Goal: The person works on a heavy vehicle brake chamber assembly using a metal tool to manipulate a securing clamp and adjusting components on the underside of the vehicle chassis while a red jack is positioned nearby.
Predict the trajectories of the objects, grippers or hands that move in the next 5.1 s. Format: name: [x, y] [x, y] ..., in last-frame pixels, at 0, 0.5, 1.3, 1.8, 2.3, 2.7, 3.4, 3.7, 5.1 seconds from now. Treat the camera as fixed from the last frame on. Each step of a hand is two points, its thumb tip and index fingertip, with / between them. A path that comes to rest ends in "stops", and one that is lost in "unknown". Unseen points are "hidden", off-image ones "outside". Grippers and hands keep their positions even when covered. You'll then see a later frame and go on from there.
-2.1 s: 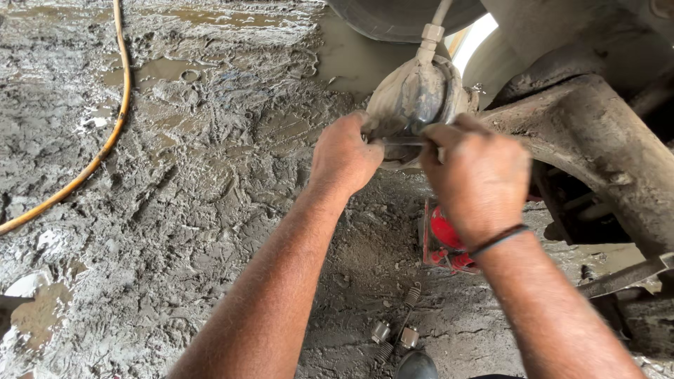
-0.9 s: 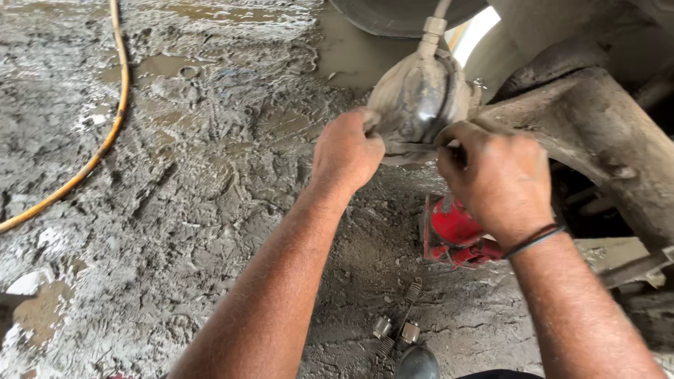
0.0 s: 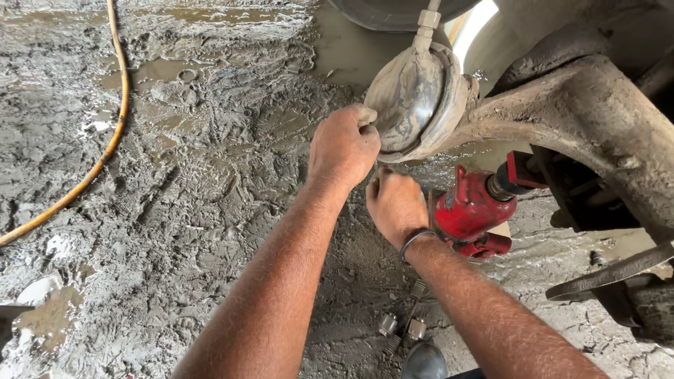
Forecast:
thin flat metal tool: [377, 168] [380, 170] [365, 191] [405, 152] [394, 154] hidden hidden hidden [418, 44]
left hand: [369, 130]/[372, 116] [372, 128]/[372, 115] [373, 132]/[373, 114] [374, 131]/[373, 114] [376, 130]/[376, 117] [364, 96]/[376, 112] [362, 91]/[370, 117] [358, 93]/[363, 114] [428, 124]/[372, 124]
right hand: [374, 178]/[382, 177] [371, 189]/[374, 184] [364, 165]/[352, 175] [420, 149]/[430, 149] [420, 149]/[425, 159] [391, 151]/[390, 148] [411, 142]/[402, 117] [415, 129]/[410, 111] [438, 46]/[432, 36]

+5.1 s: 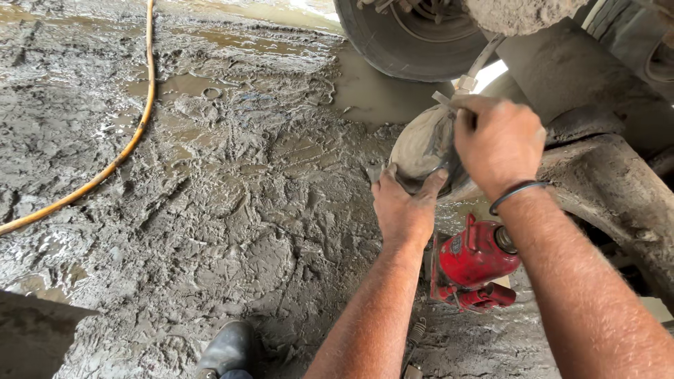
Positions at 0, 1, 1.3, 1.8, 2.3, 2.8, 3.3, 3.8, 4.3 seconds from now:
thin flat metal tool: [447, 101] hidden hidden hidden [443, 133] [440, 141] [446, 138] [442, 145] [448, 144]
left hand: [446, 172]/[392, 163] [451, 173]/[393, 177] [452, 174]/[393, 174] [454, 174]/[389, 173] [455, 173]/[389, 169] [452, 172]/[392, 162] [455, 172]/[393, 160] [453, 172]/[392, 162] [454, 173]/[392, 169]
right hand: [464, 107]/[459, 97] [417, 140]/[413, 140] [423, 143]/[412, 140] [430, 136]/[422, 140] [449, 138]/[445, 133] [450, 125]/[460, 131] [454, 126]/[450, 122] [457, 137]/[470, 135] [447, 144]/[456, 139]

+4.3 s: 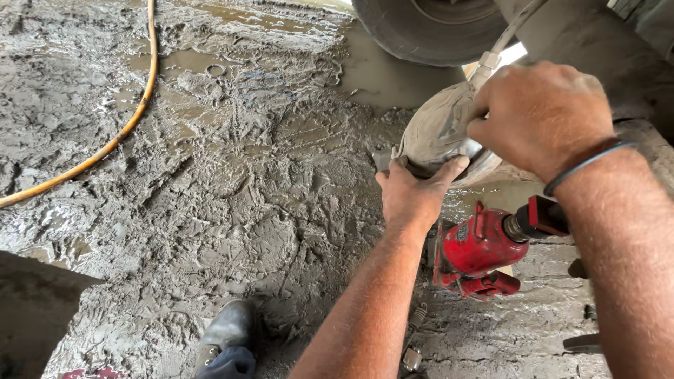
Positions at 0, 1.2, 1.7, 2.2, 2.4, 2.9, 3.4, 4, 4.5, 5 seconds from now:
thin flat metal tool: [461, 135] hidden [494, 132] [486, 117] [490, 114] [465, 103] [458, 94] hidden hidden hidden
left hand: [465, 166]/[400, 160] [454, 173]/[397, 158] [453, 175]/[393, 160] [452, 178]/[392, 162] [452, 178]/[397, 160] [453, 179]/[390, 161] [460, 174]/[385, 157] [458, 171]/[398, 173] [467, 170]/[391, 166] [466, 167]/[392, 162]
right hand: [461, 134]/[470, 130] [458, 172]/[460, 166] [498, 154]/[501, 136] [492, 136]/[492, 122] [490, 126]/[489, 113] [481, 115]/[476, 101] [476, 89]/[472, 88] [424, 135]/[418, 131] [440, 132]/[433, 130] [443, 114]/[452, 108]

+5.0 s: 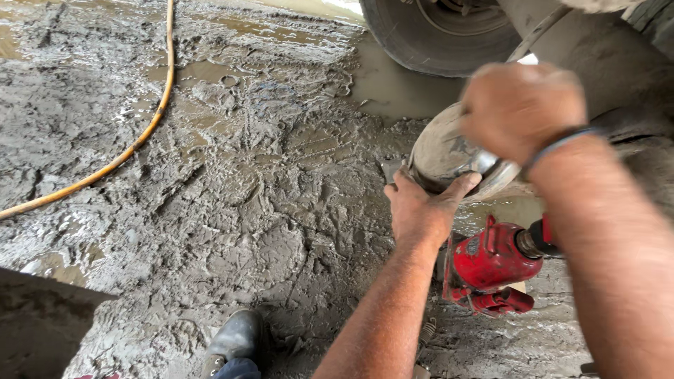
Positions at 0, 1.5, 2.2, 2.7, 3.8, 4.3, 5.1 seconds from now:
thin flat metal tool: hidden [474, 131] [462, 150] [456, 172] hidden hidden hidden
left hand: [479, 182]/[403, 174] [478, 185]/[404, 172] [476, 183]/[400, 169] [474, 182]/[403, 169] [456, 188]/[408, 186] stops
right hand: [456, 128]/[465, 122] [490, 131]/[490, 125] [469, 147]/[460, 140] [464, 172]/[460, 166] [471, 163]/[469, 155] [498, 163]/[492, 150] [475, 145]/[470, 138]

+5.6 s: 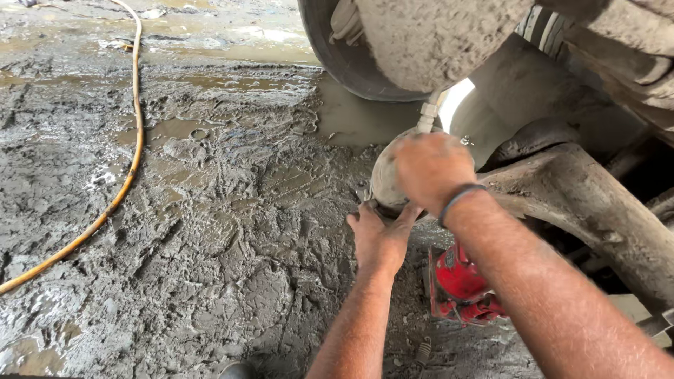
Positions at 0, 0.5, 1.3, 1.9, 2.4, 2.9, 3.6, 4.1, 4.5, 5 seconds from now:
thin flat metal tool: hidden hidden hidden hidden hidden [423, 156] [434, 159] [441, 163] [455, 164] [446, 162]
left hand: [426, 204]/[373, 204] [425, 201]/[365, 202] [365, 273]/[356, 270] [406, 200]/[394, 180] [413, 188]/[398, 162] [427, 181]/[407, 159] [434, 178]/[417, 157] stops
right hand: [405, 159]/[402, 158] [389, 178]/[383, 175] [390, 203]/[397, 209] [447, 186]/[445, 165] [437, 178]/[429, 170] [435, 162]/[425, 155] [444, 169]/[437, 160] [452, 173]/[443, 163] [465, 177]/[455, 170] [461, 179]/[452, 169]

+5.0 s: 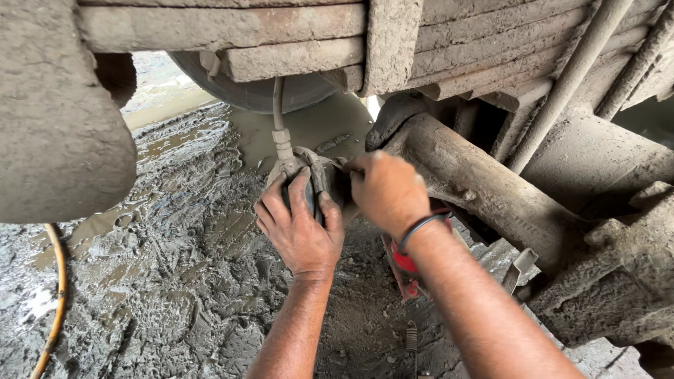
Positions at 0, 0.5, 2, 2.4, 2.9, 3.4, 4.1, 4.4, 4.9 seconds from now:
thin flat metal tool: [339, 165] [329, 160] [335, 163] [329, 164] [326, 166] [330, 164] [349, 182] [353, 197] [352, 221]
left hand: [321, 193]/[305, 173] [322, 193]/[304, 173] [322, 190]/[303, 172] [321, 191]/[303, 174] [321, 190]/[304, 173] [322, 191]/[305, 172] [315, 189]/[277, 164] [325, 183]/[277, 160] [335, 183]/[278, 158]
right hand: [357, 178]/[349, 169] [341, 169]/[338, 160] [347, 167]/[342, 160] [343, 168]/[333, 164] [343, 167]/[334, 163] [343, 162]/[336, 157] [349, 189]/[346, 177] [352, 204]/[359, 185] [355, 233]/[364, 205]

